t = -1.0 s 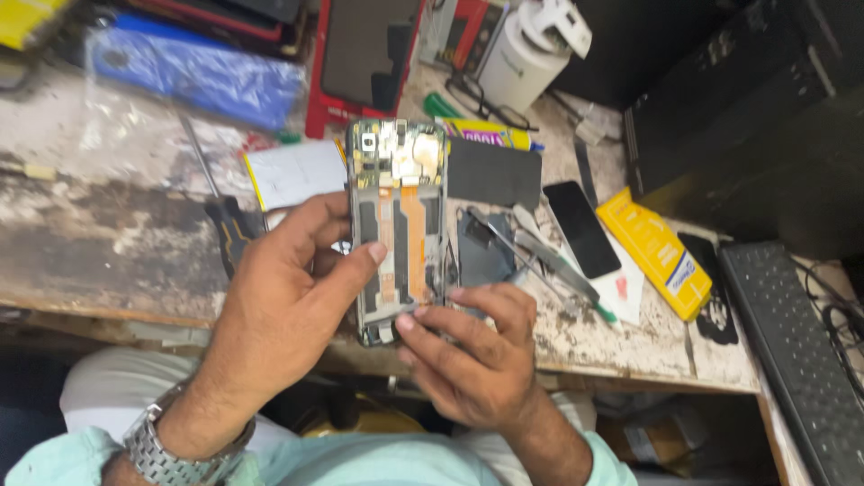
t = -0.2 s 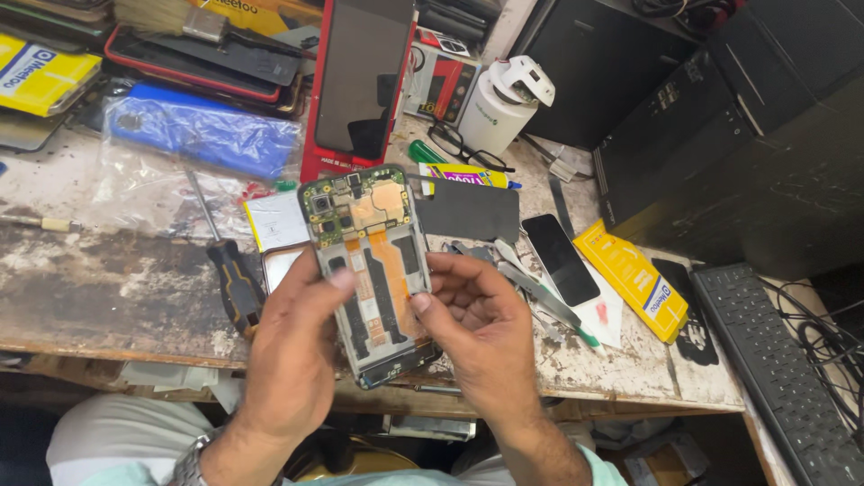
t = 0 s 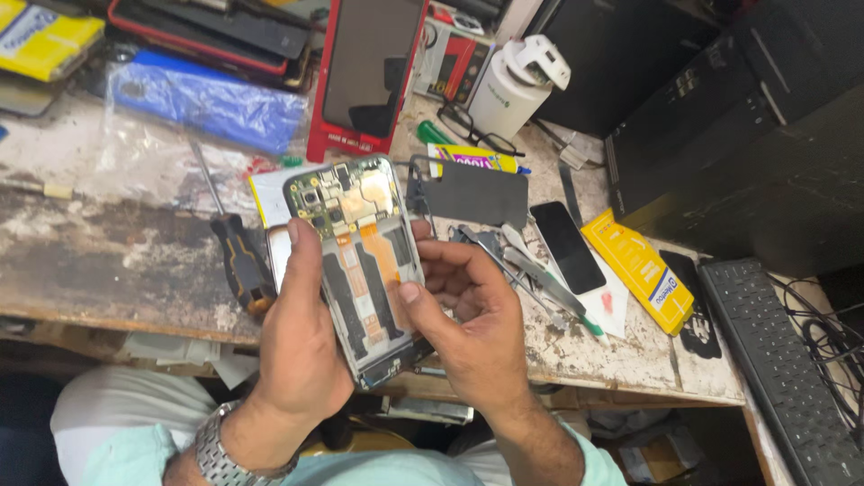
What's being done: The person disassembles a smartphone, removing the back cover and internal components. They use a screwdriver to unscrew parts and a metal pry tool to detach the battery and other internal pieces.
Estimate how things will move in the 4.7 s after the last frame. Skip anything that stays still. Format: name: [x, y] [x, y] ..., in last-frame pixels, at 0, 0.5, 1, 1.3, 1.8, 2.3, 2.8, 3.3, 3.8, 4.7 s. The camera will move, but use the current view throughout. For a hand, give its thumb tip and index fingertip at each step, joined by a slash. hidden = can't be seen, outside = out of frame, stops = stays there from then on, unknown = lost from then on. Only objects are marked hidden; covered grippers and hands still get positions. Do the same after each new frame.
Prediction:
opened smartphone with exposed circuit board: [360, 270] [362, 267] [349, 270] [342, 266] [345, 269] [384, 299] [403, 292] [391, 243] [388, 245] [398, 242]
left hand: [292, 231]/[390, 216] [307, 245]/[380, 219] [277, 221]/[380, 215] [270, 220]/[369, 204] [252, 214]/[374, 204] [339, 245]/[405, 230] [360, 242]/[417, 229] [345, 209]/[414, 204] [324, 215]/[406, 198] [377, 269]/[398, 238]
right hand: [406, 290]/[418, 250] [415, 272]/[420, 273] [408, 313]/[414, 283] [403, 305]/[405, 303] [441, 296]/[444, 276] [392, 278]/[399, 260] [408, 271]/[418, 256] [384, 328]/[408, 245] [380, 330]/[436, 228] [406, 318]/[419, 254]

